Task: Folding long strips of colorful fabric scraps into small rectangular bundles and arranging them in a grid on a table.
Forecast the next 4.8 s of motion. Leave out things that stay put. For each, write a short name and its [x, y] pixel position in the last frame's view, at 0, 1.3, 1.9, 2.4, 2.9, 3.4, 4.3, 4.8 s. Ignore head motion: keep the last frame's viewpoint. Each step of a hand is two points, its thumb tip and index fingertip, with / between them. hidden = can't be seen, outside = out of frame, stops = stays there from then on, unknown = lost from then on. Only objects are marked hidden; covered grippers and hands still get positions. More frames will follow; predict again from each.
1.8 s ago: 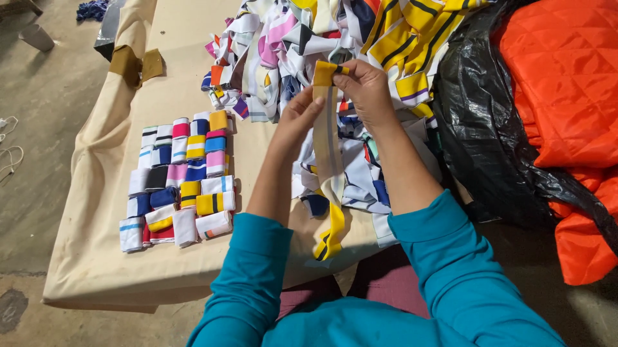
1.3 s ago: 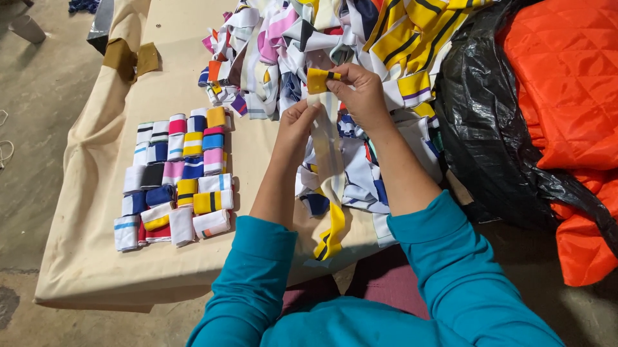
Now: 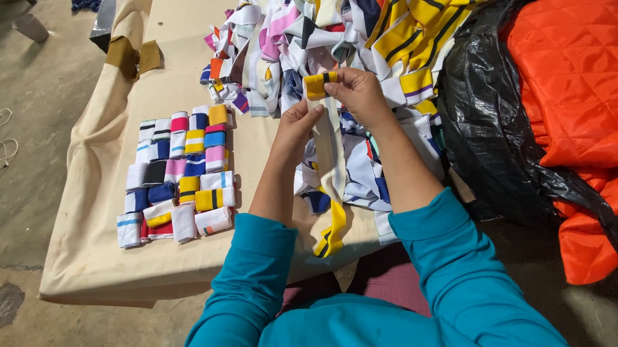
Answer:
yellow fabric strip with black stripe: [319, 88] [316, 95] [332, 75] [317, 88] [314, 97] [311, 99] [314, 91] [304, 105]
left hand: [321, 106]/[324, 96] [319, 108]/[319, 92] [295, 108]/[302, 123] [320, 107]/[332, 110] [298, 101]/[314, 100] [306, 103]/[315, 100] [316, 108]/[324, 111] [289, 102]/[310, 99]
right hand: [321, 84]/[321, 80] [318, 92]/[317, 92] [336, 71]/[336, 69] [322, 84]/[318, 75] [326, 97]/[314, 84] [329, 84]/[318, 81] [316, 83]/[318, 87] [320, 103]/[304, 90]

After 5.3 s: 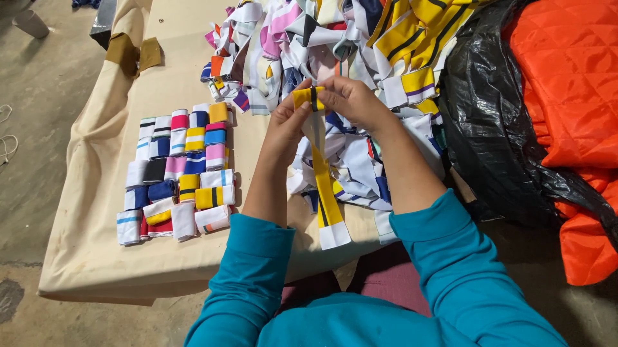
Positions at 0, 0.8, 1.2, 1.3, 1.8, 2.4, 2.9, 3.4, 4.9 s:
yellow fabric strip with black stripe: [310, 99] [343, 73] [320, 87] [319, 87] [311, 99] [315, 94] [313, 100] [312, 98] [317, 103]
left hand: [310, 103]/[313, 83] [334, 136]/[346, 130] [319, 104]/[327, 107] [317, 104]/[325, 109] [303, 98]/[314, 94] [317, 107]/[318, 96] [293, 96]/[319, 101] [311, 104]/[317, 101] [319, 109]/[324, 105]
right hand: [318, 93]/[313, 90] [349, 67]/[342, 59] [325, 84]/[320, 70] [324, 84]/[320, 71] [328, 99]/[310, 87] [319, 94]/[317, 85] [321, 100]/[317, 88] [328, 86]/[318, 77] [319, 108]/[317, 96]

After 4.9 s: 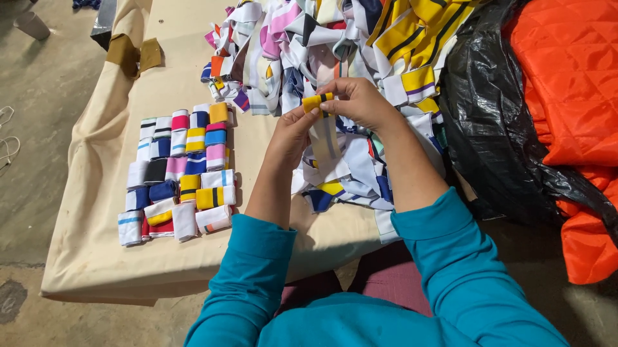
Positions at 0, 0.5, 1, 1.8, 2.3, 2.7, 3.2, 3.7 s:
left hand: [319, 109]/[324, 105] [307, 103]/[320, 105] [313, 107]/[316, 100] [313, 106]/[321, 105] [306, 102]/[311, 103] [315, 108]/[318, 102] [305, 106]/[304, 94] [314, 112]/[303, 86]
right hand: [319, 108]/[317, 96] [323, 100]/[318, 87] [323, 93]/[316, 83] [321, 101]/[319, 86] [320, 110]/[313, 92] [323, 105]/[319, 92] [330, 113]/[316, 101] [321, 108]/[317, 98]

